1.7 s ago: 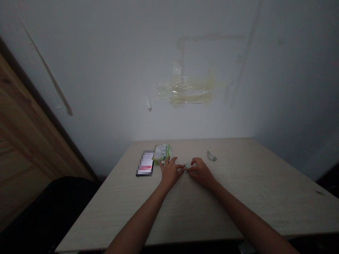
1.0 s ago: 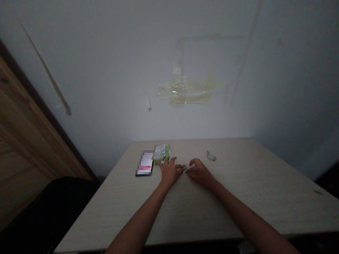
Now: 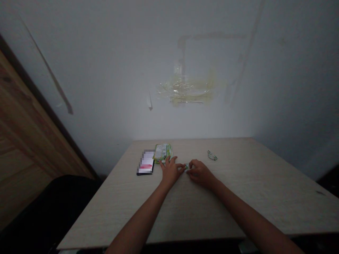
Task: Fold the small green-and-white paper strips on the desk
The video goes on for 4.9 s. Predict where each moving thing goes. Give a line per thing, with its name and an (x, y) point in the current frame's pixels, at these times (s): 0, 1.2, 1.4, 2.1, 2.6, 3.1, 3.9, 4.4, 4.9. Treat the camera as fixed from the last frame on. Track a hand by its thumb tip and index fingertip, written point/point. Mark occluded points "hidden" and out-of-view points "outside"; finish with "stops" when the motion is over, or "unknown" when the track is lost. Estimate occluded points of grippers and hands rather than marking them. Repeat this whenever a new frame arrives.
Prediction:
right hand: (190, 174)/(187, 175) (191, 172)/(187, 171) (191, 171)/(188, 171) (190, 170)/(187, 169) (190, 168)/(188, 167) (191, 165)/(189, 163) (190, 172)/(188, 173) (189, 175)/(186, 177) (191, 168)/(188, 161)

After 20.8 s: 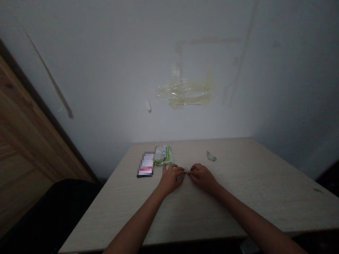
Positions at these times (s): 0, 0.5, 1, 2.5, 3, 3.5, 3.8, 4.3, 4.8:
left hand: (183, 177)/(187, 173) (183, 177)/(187, 173) (183, 177)/(187, 173) (185, 172)/(185, 170) (184, 170)/(186, 168) (185, 168)/(187, 168) (186, 168)/(186, 170) (185, 167)/(185, 168) (183, 167)/(184, 167)
right hand: (191, 175)/(188, 175) (191, 174)/(188, 174) (190, 173)/(188, 173) (191, 171)/(189, 167) (191, 170)/(191, 167) (190, 169)/(189, 168) (190, 169)/(189, 169) (190, 168)/(189, 169) (192, 166)/(191, 166)

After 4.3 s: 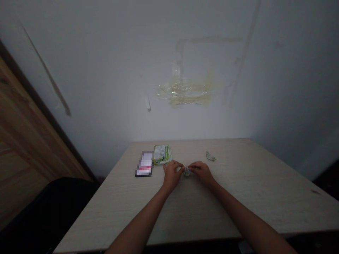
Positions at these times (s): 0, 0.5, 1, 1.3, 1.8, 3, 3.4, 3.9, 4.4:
right hand: (189, 168)/(188, 169) (191, 166)/(190, 166) (193, 165)/(192, 164) (193, 164)/(192, 164) (194, 164)/(194, 164) (190, 170)/(192, 167) stops

